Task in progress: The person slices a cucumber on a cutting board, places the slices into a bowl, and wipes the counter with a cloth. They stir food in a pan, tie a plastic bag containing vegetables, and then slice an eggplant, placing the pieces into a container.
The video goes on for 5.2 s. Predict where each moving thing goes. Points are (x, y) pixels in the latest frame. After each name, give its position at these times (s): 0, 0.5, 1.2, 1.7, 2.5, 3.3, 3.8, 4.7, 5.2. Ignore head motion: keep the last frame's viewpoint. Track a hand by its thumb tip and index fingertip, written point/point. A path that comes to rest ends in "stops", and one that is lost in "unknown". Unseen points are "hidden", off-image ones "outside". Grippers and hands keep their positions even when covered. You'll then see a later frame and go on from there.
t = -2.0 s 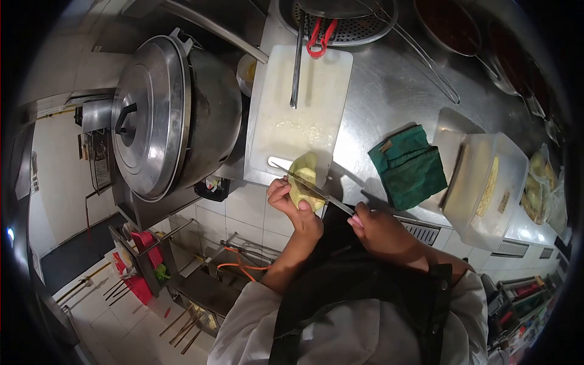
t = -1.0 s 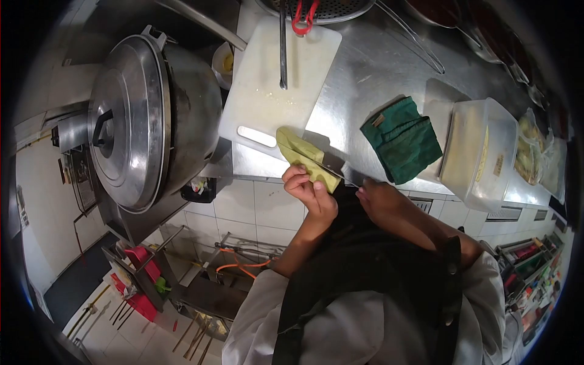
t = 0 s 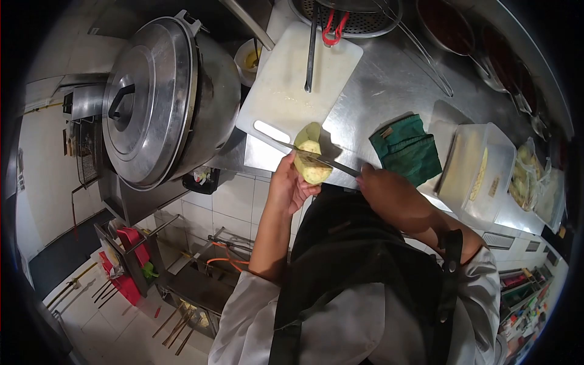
kitchen knife with pink handle: (328, 162) (326, 143) (307, 127) (303, 112) (493, 192) (493, 231) (484, 233) (509, 233) (501, 235)
long peeled eggplant piece: (311, 162) (325, 153) (342, 149) (305, 152) (453, 155) (477, 166) (474, 145) (480, 173) (484, 154)
short peeled eggplant piece: (309, 140) (321, 132) (340, 127) (362, 96) stops
left hand: (291, 149)/(314, 153) (300, 140)/(322, 147) (317, 135)/(329, 144) (286, 164)/(297, 148) (465, 172)/(465, 159) (492, 187)/(488, 169) (487, 155)/(483, 144) (494, 189)/(496, 176) (495, 183)/(492, 152)
right hand: (362, 181)/(369, 180) (356, 158)/(365, 158) (341, 146)/(340, 150) (330, 134)/(336, 128) (489, 228)/(490, 227) (486, 263)/(487, 256) (479, 263)/(483, 251) (501, 254)/(488, 256) (491, 259)/(479, 263)

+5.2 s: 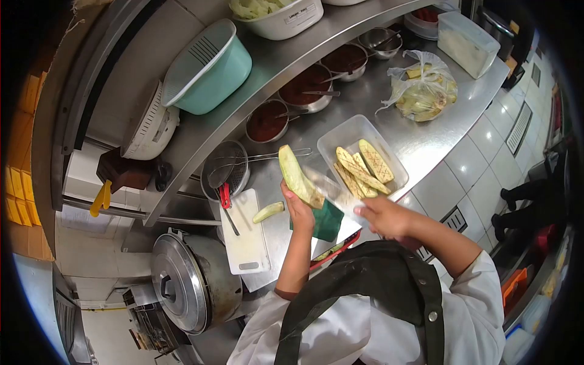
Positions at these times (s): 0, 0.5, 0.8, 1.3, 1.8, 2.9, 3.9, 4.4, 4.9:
kitchen knife with pink handle: (338, 196) (335, 208) (342, 208) (359, 219) (457, 182) (348, 206) (344, 202) (337, 211) (343, 214)
long peeled eggplant piece: (297, 178) (290, 174) (285, 173) (295, 166) (367, 163) stops
short peeled eggplant piece: (268, 212) (268, 212) (268, 212) (268, 212) (268, 212) (306, 204) (297, 198) (297, 193) (293, 193)
left hand: (286, 192)/(291, 174) (281, 192)/(286, 168) (272, 191)/(277, 166) (283, 178)/(294, 158) (285, 190)/(282, 185) (289, 198)/(307, 189) (283, 195)/(291, 183) (280, 191)/(288, 181) (275, 190)/(289, 181)
right hand: (356, 213)/(362, 224) (353, 221)/(359, 228) (357, 224)/(363, 230) (378, 229)/(384, 235) (461, 194)/(456, 203) (375, 216)/(380, 215) (377, 212)/(372, 206) (374, 220)/(369, 215) (378, 223)/(374, 217)

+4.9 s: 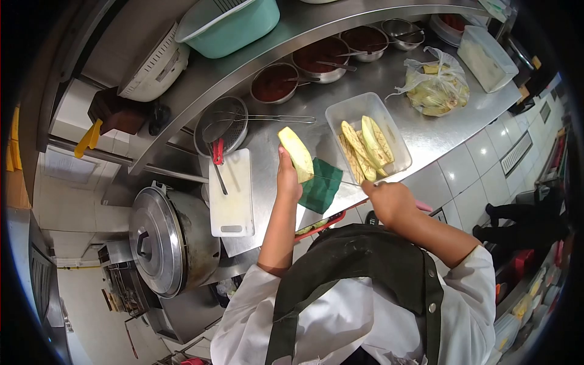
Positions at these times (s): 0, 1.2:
kitchen knife with pink handle: (347, 183) (368, 183)
short peeled eggplant piece: (297, 154) (321, 145)
left hand: (278, 148)/(293, 142) (308, 143)/(310, 127)
right hand: (381, 199)/(378, 192) (384, 197)/(386, 201)

